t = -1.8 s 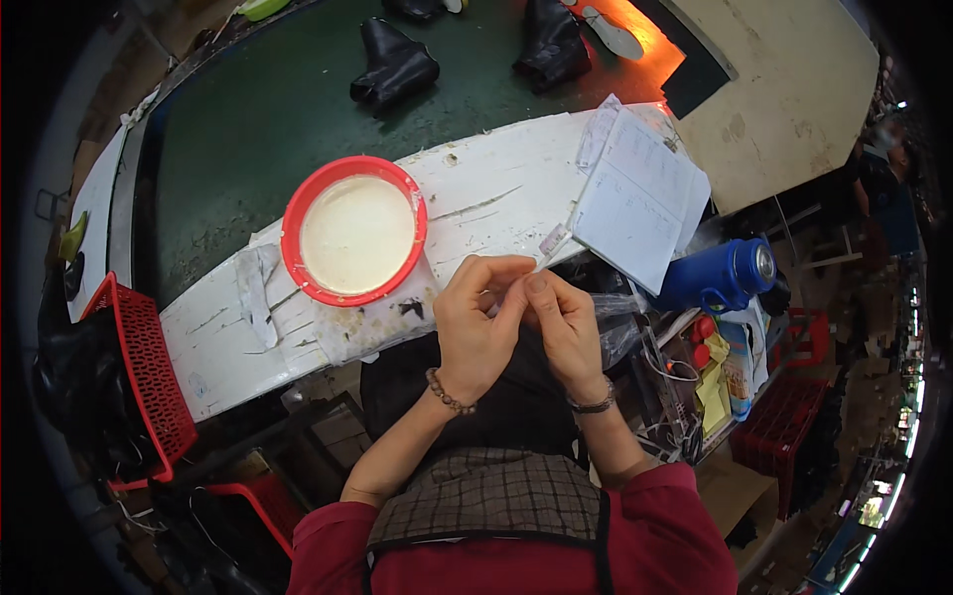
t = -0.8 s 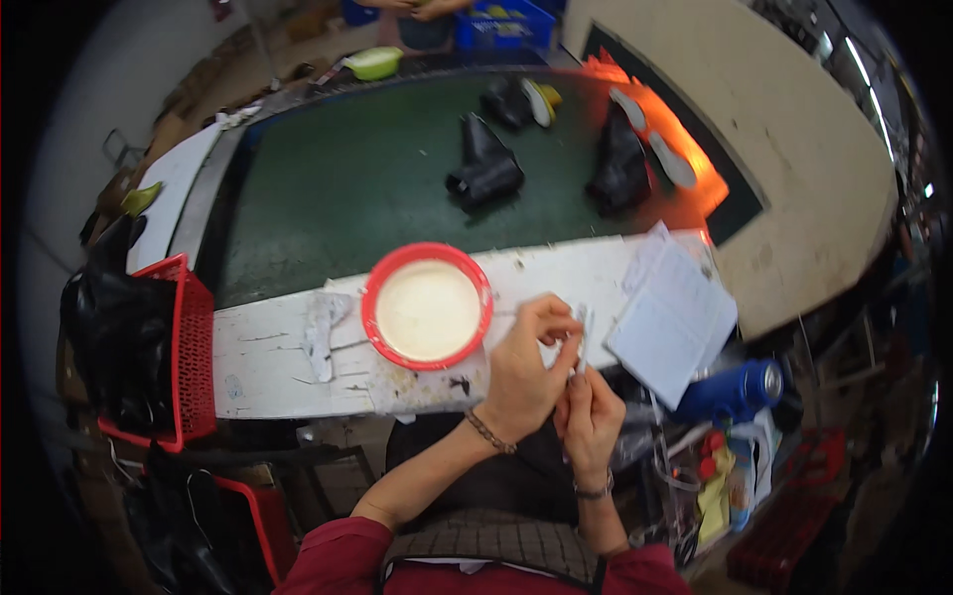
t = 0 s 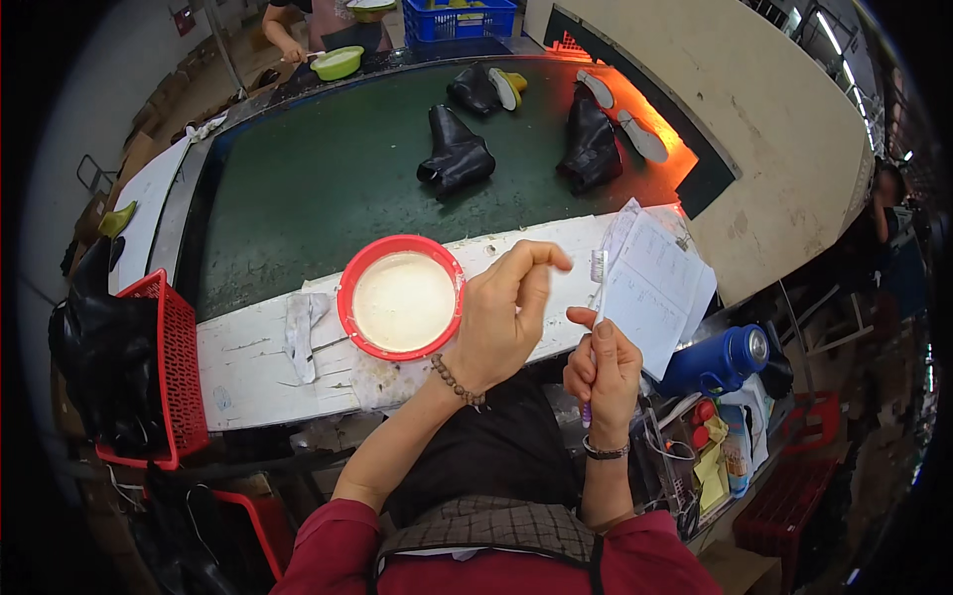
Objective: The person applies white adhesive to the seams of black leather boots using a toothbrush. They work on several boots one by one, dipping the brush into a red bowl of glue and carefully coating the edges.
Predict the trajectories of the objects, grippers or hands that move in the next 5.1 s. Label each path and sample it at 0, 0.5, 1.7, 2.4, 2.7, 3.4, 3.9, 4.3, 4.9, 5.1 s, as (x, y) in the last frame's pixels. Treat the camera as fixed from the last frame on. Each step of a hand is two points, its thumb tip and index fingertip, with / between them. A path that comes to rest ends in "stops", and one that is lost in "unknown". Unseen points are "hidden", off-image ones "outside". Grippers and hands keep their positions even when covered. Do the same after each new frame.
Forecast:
white and purple toothbrush: (597, 327) (588, 325) (607, 337) (595, 337) (626, 339) (606, 341) (630, 338) (625, 345) (611, 346) (607, 341)
left hand: (549, 266)/(557, 262) (570, 277)/(572, 266) (572, 280)/(574, 286) (570, 290)/(565, 286) (496, 212)/(496, 212) (590, 295)/(592, 284) (547, 235)/(543, 229) (578, 285)/(575, 283) (587, 305)/(584, 300) (582, 296)/(576, 291)
right hand: (606, 323)/(568, 316) (583, 330)/(564, 317) (612, 335)/(582, 327) (588, 346)/(590, 322) (617, 350)/(609, 335) (601, 348)/(585, 335) (614, 348)/(613, 329) (630, 344)/(599, 338) (599, 359)/(599, 337) (599, 349)/(604, 327)

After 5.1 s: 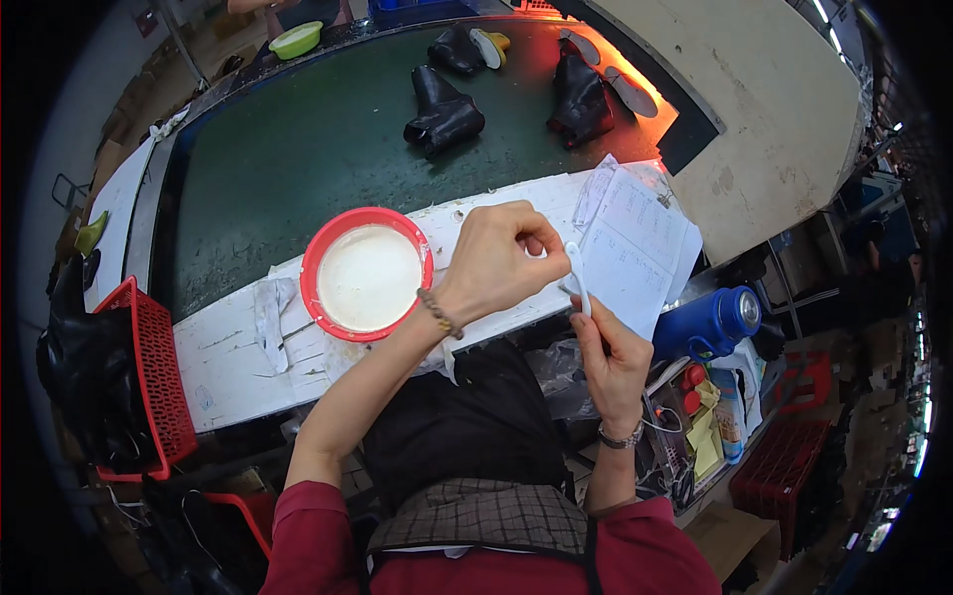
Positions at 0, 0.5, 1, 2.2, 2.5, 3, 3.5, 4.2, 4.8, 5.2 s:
white and purple toothbrush: (587, 308) (618, 313) (602, 306) (609, 338) (613, 335) (586, 309) (517, 242) (504, 249) (503, 249) (511, 243)
left hand: (556, 261)/(549, 255) (542, 245)/(547, 253) (587, 272)/(588, 262) (562, 345)/(564, 336) (513, 328)/(522, 322) (522, 315)/(540, 323) (355, 360)/(379, 378) (256, 377)/(257, 380) (262, 368)/(263, 374) (256, 364)/(263, 365)
right hand: (578, 317)/(583, 293) (621, 312)/(591, 305) (594, 314)/(583, 297) (573, 346)/(579, 347) (592, 341)/(591, 350) (582, 322)/(593, 332) (518, 232)/(510, 250) (491, 255)/(491, 267) (493, 254)/(493, 264) (501, 247)/(502, 257)

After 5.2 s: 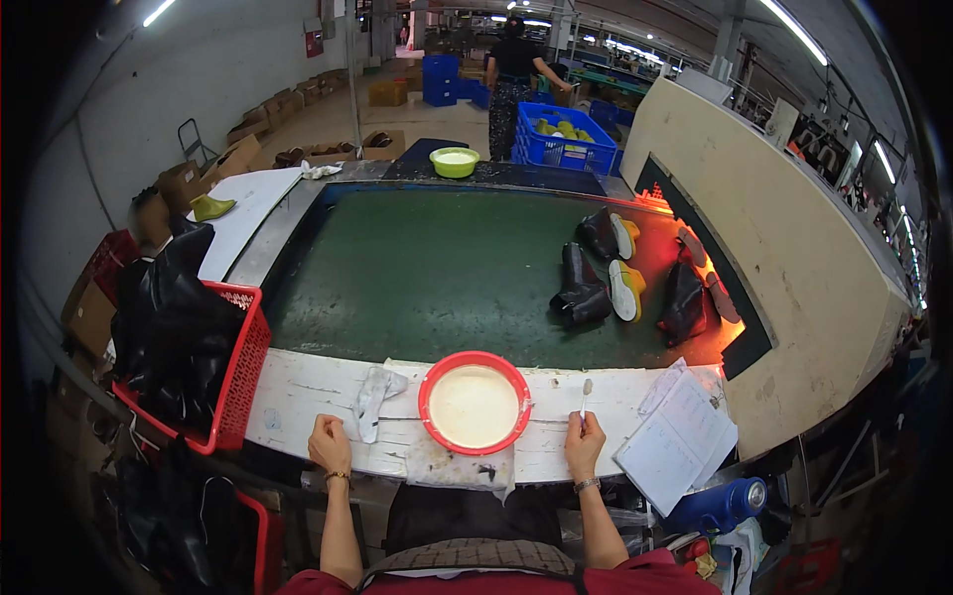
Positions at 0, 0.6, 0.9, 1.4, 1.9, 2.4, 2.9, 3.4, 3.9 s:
white and purple toothbrush: (582, 414) (582, 413) (580, 413) (575, 411) (568, 407) (564, 401) hidden hidden hidden
left hand: (332, 423)/(337, 426) (334, 428)/(341, 427) (332, 427)/(340, 428) (338, 432)/(343, 432) (332, 431)/(337, 433) (337, 429)/(336, 429) (372, 418)/(371, 419) outside outside
right hand: (574, 415)/(571, 422) (574, 416)/(572, 428) (573, 416)/(572, 430) (571, 416)/(568, 423) (560, 419)/(571, 398) (564, 412)/(569, 396) (464, 383)/(469, 370) (63, 274)/(74, 239) (68, 282)/(77, 276)

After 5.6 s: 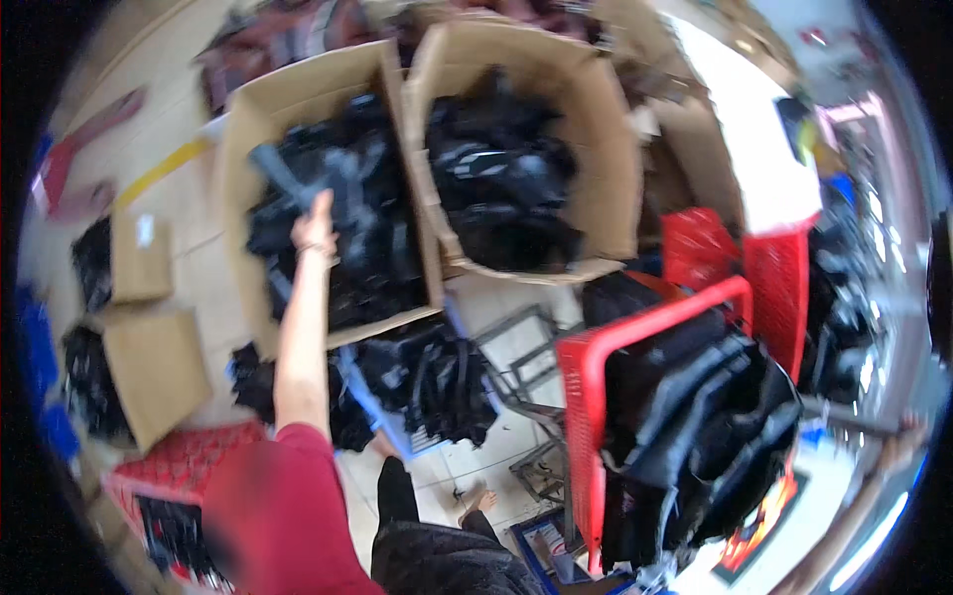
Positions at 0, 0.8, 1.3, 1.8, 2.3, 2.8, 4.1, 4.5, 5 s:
black leather boot upper: (340, 193) (485, 432) (620, 590) (713, 548) (735, 554) (754, 490) (723, 535) (717, 521) (731, 513)
black leather boot upper: (293, 190) (339, 405) outside (618, 584) (643, 594) (768, 419) stops
left hand: (326, 189)/(325, 208) outside/(350, 582) outside outside (730, 584)/(744, 549) (781, 489)/(790, 464) (729, 544)/(743, 508) (723, 520)/(725, 508) (735, 514)/(736, 503)
right hand: (913, 423)/(913, 415) (921, 372)/(916, 375) (918, 362)/(918, 367) (916, 370)/(914, 375) (798, 524)/(825, 469) (768, 481)/(757, 468) (743, 517)/(738, 515) (739, 528)/(734, 522) (733, 524)/(736, 520)

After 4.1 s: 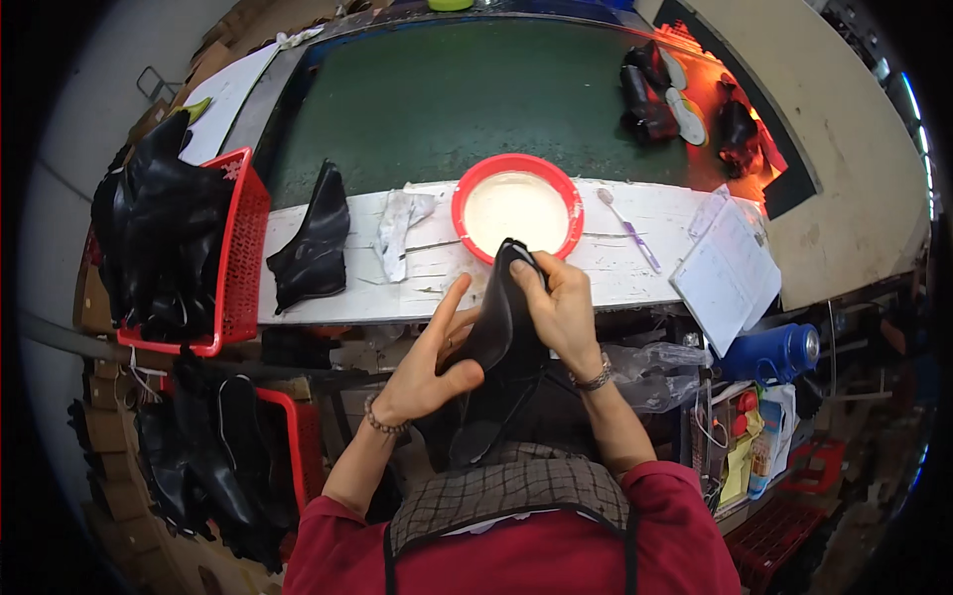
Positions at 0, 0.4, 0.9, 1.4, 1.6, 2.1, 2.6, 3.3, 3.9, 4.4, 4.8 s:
white and purple toothbrush: (630, 229) (630, 229) (602, 222) (570, 218) (580, 208) (559, 214) (532, 199) (440, 288) (466, 269) (574, 217) (569, 203)
black leather boot upper: (499, 357) (451, 365) (425, 346) (448, 310) (456, 304) (453, 271) (467, 298) (413, 180) (441, 155) (421, 197) (463, 197)
left hand: (491, 376)/(466, 283) (440, 363)/(455, 325) (438, 330)/(433, 310) (461, 290)/(452, 274) (475, 280)/(470, 267) (460, 244)/(457, 229) (479, 281)/(479, 256) (399, 147)/(360, 127) (473, 258)/(394, 158) (421, 266)/(381, 195) (435, 286)/(428, 195)
right hand: (513, 269)/(513, 274) (601, 239)/(585, 244) (614, 228)/(612, 216) (580, 226)/(580, 216) (592, 216)/(590, 204) (567, 219)/(567, 204) (549, 197)/(543, 184) (443, 285)/(433, 225) (460, 250)/(451, 220) (578, 218)/(578, 209) (581, 210)/(580, 195)

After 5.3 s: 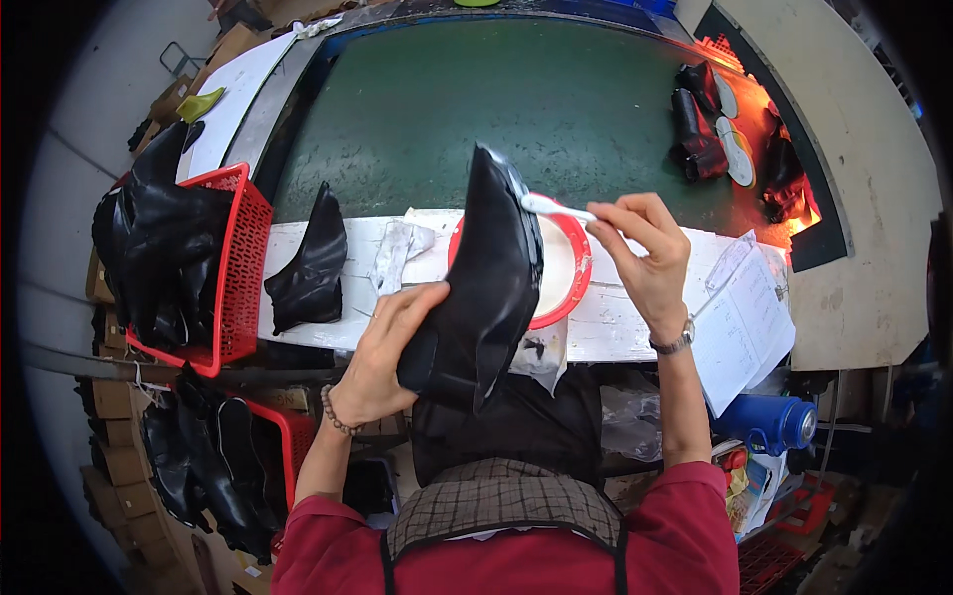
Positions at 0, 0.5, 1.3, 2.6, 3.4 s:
white and purple toothbrush: (581, 214) (582, 236) (573, 271) (592, 239) (542, 273)
black leather boot upper: (482, 290) (470, 252) (401, 209) (450, 335) (473, 358)
left hand: (440, 371)/(444, 287) (435, 339)/(418, 253) (407, 303)/(363, 226) (397, 382)/(436, 352) (376, 411)/(441, 360)
right hand: (596, 225)/(600, 207) (590, 250)/(596, 230) (585, 280)/(586, 275) (597, 245)/(592, 234) (560, 268)/(558, 253)

